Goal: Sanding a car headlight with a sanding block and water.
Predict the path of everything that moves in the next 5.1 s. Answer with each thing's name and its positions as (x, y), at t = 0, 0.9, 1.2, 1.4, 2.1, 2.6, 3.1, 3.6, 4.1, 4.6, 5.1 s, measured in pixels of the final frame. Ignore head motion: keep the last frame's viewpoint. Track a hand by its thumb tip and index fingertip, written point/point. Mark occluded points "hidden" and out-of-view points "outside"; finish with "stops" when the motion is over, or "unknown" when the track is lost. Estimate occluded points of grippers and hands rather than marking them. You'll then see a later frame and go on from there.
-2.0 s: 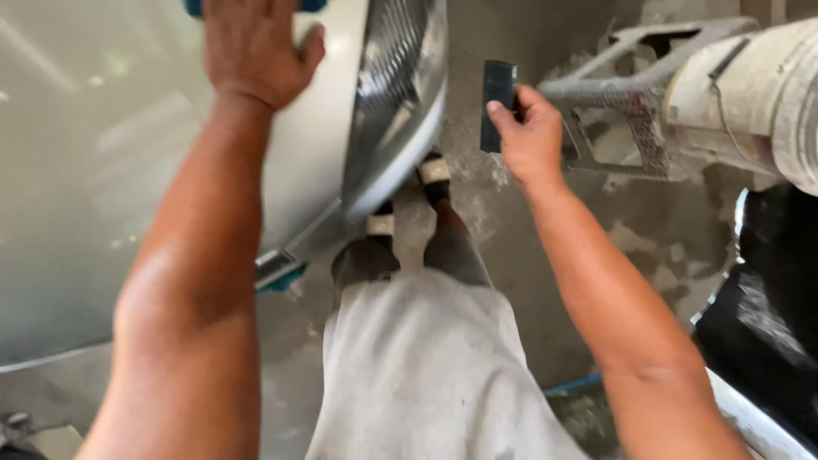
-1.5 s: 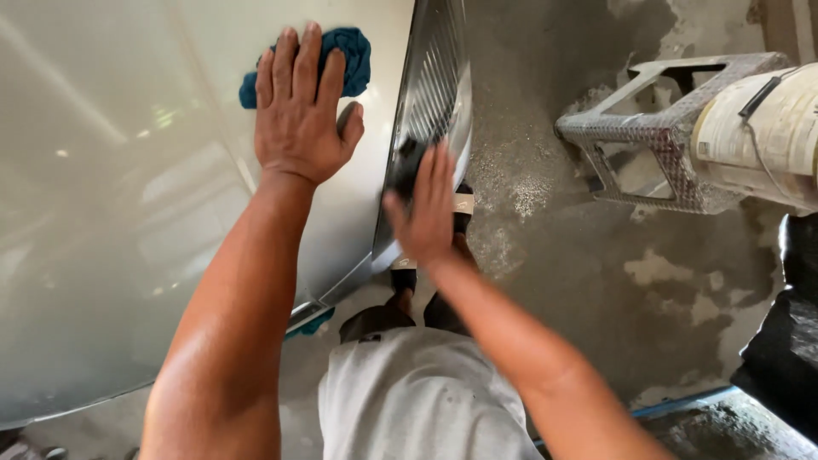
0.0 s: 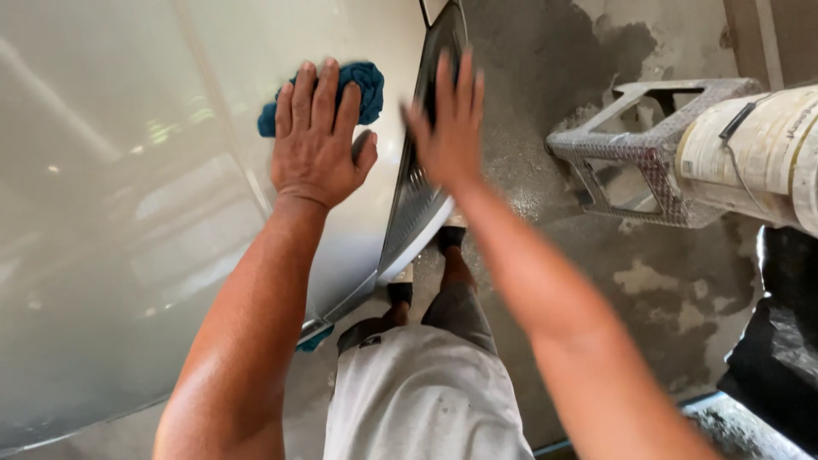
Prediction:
dark gray sanding block: (437, 96) (421, 185) (466, 44) (440, 162) (420, 197) (416, 195) (415, 178) (424, 139) (441, 79) (470, 55) (466, 34)
right hand: (405, 114)/(443, 63) (396, 192)/(431, 145) (449, 56)/(475, 25) (415, 169)/(453, 126) (386, 219)/(411, 167) (385, 220)/(409, 168) (387, 197)/(416, 144) (387, 165)/(421, 107) (408, 108)/(446, 56) (470, 67)/(467, 54) (485, 75)/(467, 62)

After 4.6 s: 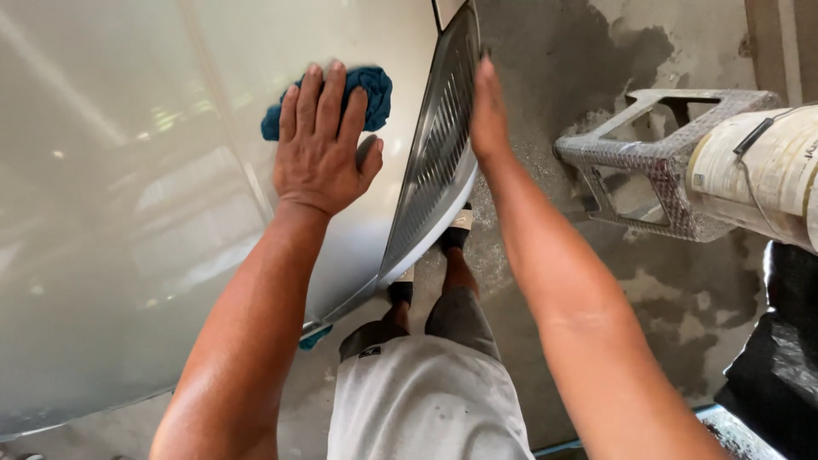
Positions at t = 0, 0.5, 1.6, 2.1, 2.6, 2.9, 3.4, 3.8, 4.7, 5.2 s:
dark gray sanding block: (484, 64) (481, 42) (433, 223) (460, 189) (466, 188) (479, 149) (481, 134) (454, 195) (427, 187) (447, 101)
right hand: (483, 77)/(480, 62) (499, 85)/(481, 69) (401, 230)/(446, 191) (455, 175)/(477, 156) (467, 183)/(474, 167) (495, 139)/(478, 131) (480, 134)/(485, 117) (440, 190)/(472, 164) (385, 212)/(422, 155) (399, 141)/(442, 78)

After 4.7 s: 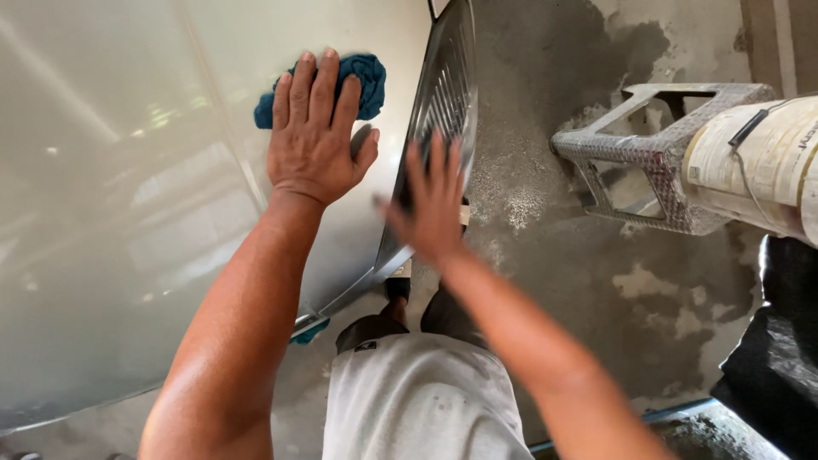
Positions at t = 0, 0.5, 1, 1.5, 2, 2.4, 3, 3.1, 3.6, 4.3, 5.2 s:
blue cloth rag: (325, 91) (325, 93) (326, 93) (327, 89) (327, 90) (325, 92) (327, 91) (328, 87) (328, 98) (327, 101) (445, 176)
dark gray sanding block: (419, 176) (439, 89) (455, 42) (481, 75) (480, 115) (455, 167) (455, 135) (480, 62) (474, 97) (465, 143) (547, 222)
left hand: (373, 132)/(352, 78) (373, 131)/(352, 77) (374, 134)/(354, 80) (374, 132)/(354, 79) (373, 130)/(353, 76) (373, 131)/(352, 77) (374, 130)/(353, 76) (374, 134)/(354, 82) (374, 132)/(354, 78) (373, 131)/(351, 79) (452, 209)/(456, 185)
right hand: (378, 203)/(414, 144) (392, 131)/(433, 66) (426, 79)/(464, 32) (461, 98)/(486, 71) (475, 119)/(482, 99) (434, 177)/(471, 138) (424, 144)/(467, 101) (462, 91)/(486, 60) (490, 87)/(474, 88) (446, 143)/(475, 112) (549, 225)/(544, 200)

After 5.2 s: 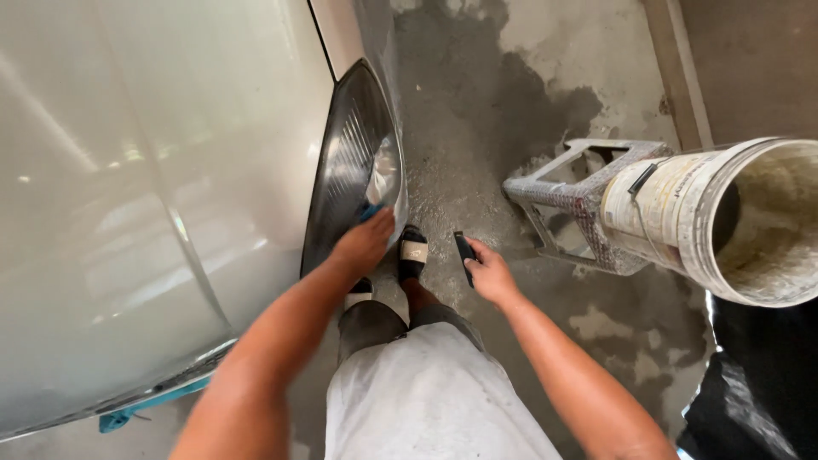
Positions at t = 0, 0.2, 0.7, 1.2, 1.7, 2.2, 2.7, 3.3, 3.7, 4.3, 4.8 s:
blue cloth rag: (372, 213) (343, 170) (378, 313) (476, 377) (692, 427) (814, 409) outside outside outside outside (797, 212)
dark gray sanding block: (465, 258) (470, 257) (493, 315) (557, 398) (692, 425) outside outside outside outside outside (774, 186)
left hand: (378, 244)/(383, 222) (357, 206)/(371, 183) (364, 312)/(372, 294) (479, 367)/(494, 345) (706, 424)/(718, 400) (817, 416)/outside outside outside outside outside (750, 202)/(772, 178)
right hand: (466, 260)/(463, 238) (471, 262)/(468, 238) (495, 320)/(495, 288) (559, 405)/(562, 375) (685, 429)/(698, 402) outside outside outside outside outside (808, 219)/(802, 214)

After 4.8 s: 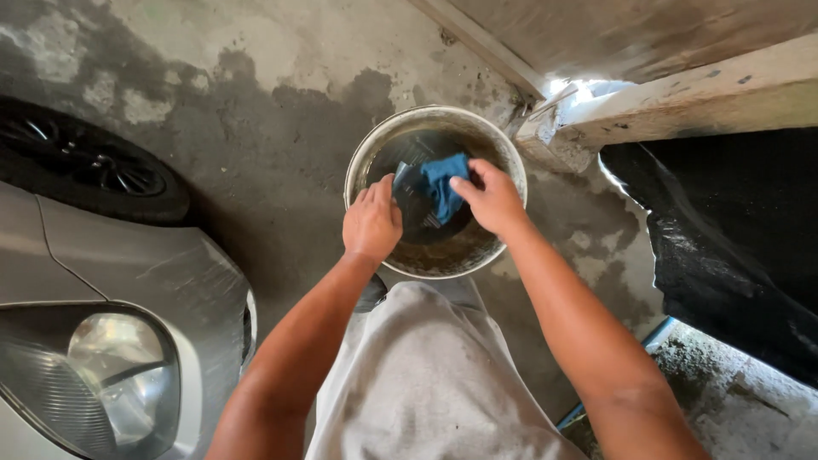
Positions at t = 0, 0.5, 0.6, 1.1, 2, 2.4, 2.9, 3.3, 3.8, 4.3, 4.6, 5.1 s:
blue cloth rag: (445, 181) (421, 153) (418, 156) (441, 201) (451, 184) (499, 152) (480, 164) (466, 189) (373, 218) (287, 354) (240, 437) outside
dark gray sanding block: (400, 179) (401, 181) (399, 179) (396, 175) (433, 218) (457, 219) (448, 221) (439, 207) (385, 248) (322, 326) (265, 411) outside
left hand: (391, 204)/(390, 175) (391, 206)/(387, 174) (389, 206)/(384, 174) (395, 201)/(390, 172) (443, 215)/(448, 201) (457, 231)/(465, 217) (449, 231)/(461, 213) (440, 224)/(443, 207) (369, 241)/(387, 218) (276, 344)/(279, 347) (227, 435)/(232, 436) outside
right hand: (452, 186)/(457, 176) (414, 196)/(417, 164) (409, 200)/(414, 174) (456, 213)/(449, 205) (482, 149)/(460, 158) (489, 137)/(480, 150) (457, 157)/(465, 154) (451, 174)/(442, 174) (390, 220)/(386, 203) (309, 306)/(301, 297) (238, 404)/(240, 391) outside

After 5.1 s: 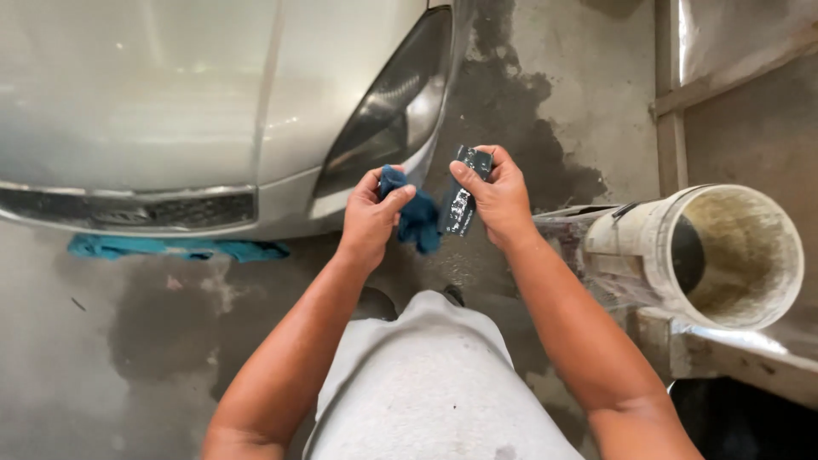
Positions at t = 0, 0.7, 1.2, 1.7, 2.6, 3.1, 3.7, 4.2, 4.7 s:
blue cloth rag: (412, 211) (352, 158) (375, 164) (393, 97) (370, 73) (357, 59) (343, 48) stops
dark gray sanding block: (465, 190) (378, 148) (419, 153) (452, 190) (448, 208) (431, 158) (349, 142) (376, 104) (374, 109)
left hand: (405, 186)/(400, 173) (372, 167)/(366, 152) (384, 153)/(384, 153) (385, 133)/(400, 101) (330, 199)/(350, 187) (347, 67)/(359, 35) (341, 58)/(349, 21) stops
right hand: (458, 165)/(464, 158) (377, 132)/(387, 128) (419, 148)/(413, 145) (452, 183)/(448, 183) (447, 207)/(444, 202) (427, 160)/(431, 156) (325, 145)/(367, 132) (365, 118)/(394, 95) (364, 120)/(374, 113)

